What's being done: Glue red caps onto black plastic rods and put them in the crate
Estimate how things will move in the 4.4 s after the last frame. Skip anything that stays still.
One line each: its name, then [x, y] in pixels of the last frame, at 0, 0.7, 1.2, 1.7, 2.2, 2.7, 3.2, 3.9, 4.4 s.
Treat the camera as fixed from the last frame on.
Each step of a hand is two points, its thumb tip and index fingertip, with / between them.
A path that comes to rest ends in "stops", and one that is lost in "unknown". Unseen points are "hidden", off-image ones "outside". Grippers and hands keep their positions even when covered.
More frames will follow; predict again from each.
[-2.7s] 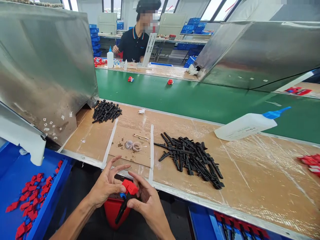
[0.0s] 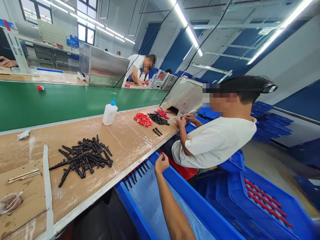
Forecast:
black plastic rod: [104, 160] [116, 156] [53, 237] outside [35, 239] stops
cotton swab: [14, 202] [14, 202] [14, 202] [12, 204] [18, 204] outside outside outside outside
right hand: [153, 150]/[156, 148] [115, 166]/[114, 164] outside outside [21, 203]/[23, 198] [10, 239]/outside outside outside outside

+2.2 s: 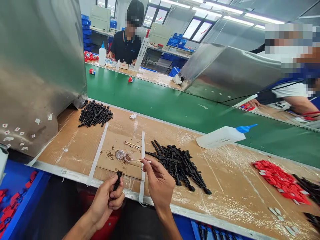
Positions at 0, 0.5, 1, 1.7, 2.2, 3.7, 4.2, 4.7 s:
black plastic rod: [118, 181] [118, 182] [118, 182] [118, 181] [118, 181] hidden hidden [108, 214]
cotton swab: [138, 160] [131, 176] [130, 177] [130, 178] [130, 178] [134, 160] stops
left hand: [118, 175]/[122, 184] [118, 175]/[123, 185] [118, 175]/[123, 184] [119, 175]/[122, 185] [119, 175]/[123, 184] [27, 179]/[26, 189] [30, 180]/[26, 184] [30, 210]/[26, 204]
right hand: [145, 162]/[144, 159] [137, 179]/[135, 175] [135, 180]/[133, 176] [133, 182]/[131, 178] [134, 183]/[131, 178] unknown

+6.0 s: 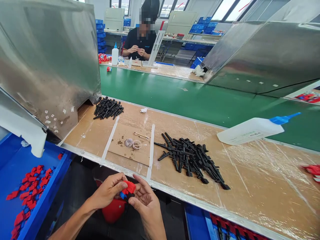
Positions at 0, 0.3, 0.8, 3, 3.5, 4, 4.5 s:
black plastic rod: [129, 196] [124, 207] [130, 200] [220, 227] stops
red cap with blue joint: [129, 188] [130, 201] [141, 195] [217, 216] stops
black plastic rod: [219, 179] [219, 179] [219, 179] [219, 179] [219, 179] [184, 187] [126, 175]
left hand: [128, 183]/[125, 190] [131, 192]/[126, 197] [134, 209]/[138, 188] [126, 180]/[131, 177] [131, 184]/[133, 180] [134, 184]/[136, 184] [126, 177]/[129, 185]
right hand: [129, 199]/[131, 178] [127, 224]/[124, 191] [136, 206]/[140, 181] [221, 235]/[220, 237] [233, 188]/[237, 186] [197, 198]/[193, 188] [155, 157]/[154, 151]

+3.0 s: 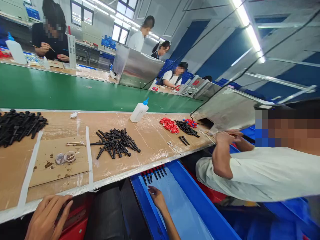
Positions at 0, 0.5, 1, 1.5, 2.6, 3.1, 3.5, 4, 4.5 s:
black plastic rod: [134, 145] [134, 145] [115, 175] [59, 208] [49, 211] [56, 209] stops
cotton swab: [74, 155] [74, 155] [74, 155] [74, 155] [77, 160] [73, 189] [70, 193] [67, 195] [64, 201]
left hand: [66, 210]/[73, 201] [71, 211]/[73, 203] [72, 209]/[77, 205] [58, 210]/[68, 215] [50, 202]/[62, 207] [57, 201]/[66, 205] stops
right hand: [149, 184]/[149, 186] [141, 153]/[143, 150] [122, 178]/[120, 172] [86, 165]/[86, 159] [81, 159]/[84, 157] [77, 191]/[77, 187] [74, 194]/[73, 191] [74, 197]/[68, 195] [72, 201]/[65, 203]

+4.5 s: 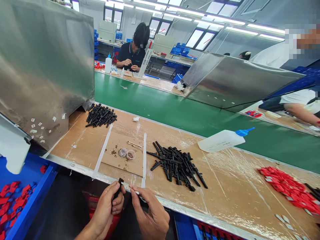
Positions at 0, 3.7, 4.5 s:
black plastic rod: [118, 189] [115, 203] [115, 215]
red cap with blue joint: hidden [72, 196] [117, 195]
cotton swab: [130, 189] [135, 156] [135, 156]
left hand: [119, 182]/[124, 192] [67, 198]/[75, 191] [117, 197]/[114, 200]
right hand: [134, 193]/[132, 191] [118, 203]/[119, 194] [120, 208]/[122, 201]

